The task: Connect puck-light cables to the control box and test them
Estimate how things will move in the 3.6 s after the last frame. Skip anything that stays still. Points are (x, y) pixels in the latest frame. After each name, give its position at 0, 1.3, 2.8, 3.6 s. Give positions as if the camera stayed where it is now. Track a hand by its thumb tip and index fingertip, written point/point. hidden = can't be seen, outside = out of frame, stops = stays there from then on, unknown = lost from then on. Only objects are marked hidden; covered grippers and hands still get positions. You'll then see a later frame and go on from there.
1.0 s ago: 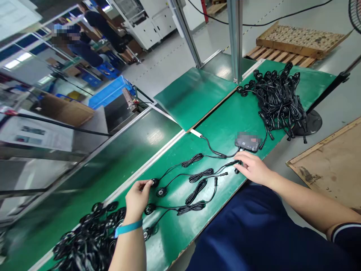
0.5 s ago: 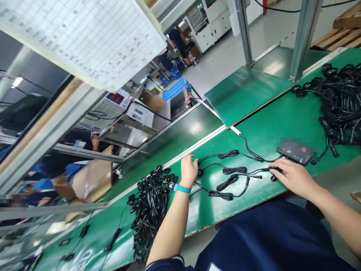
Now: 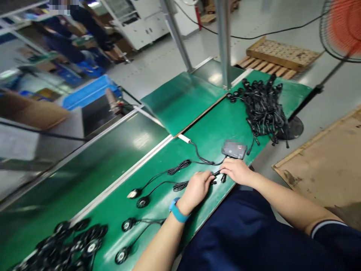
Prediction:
black puck light with bundled cable: (180, 185) (190, 171) (178, 186) hidden
right hand: (220, 170)/(220, 170) (219, 168)/(216, 165) (222, 166)/(217, 165) (241, 164)/(243, 157)

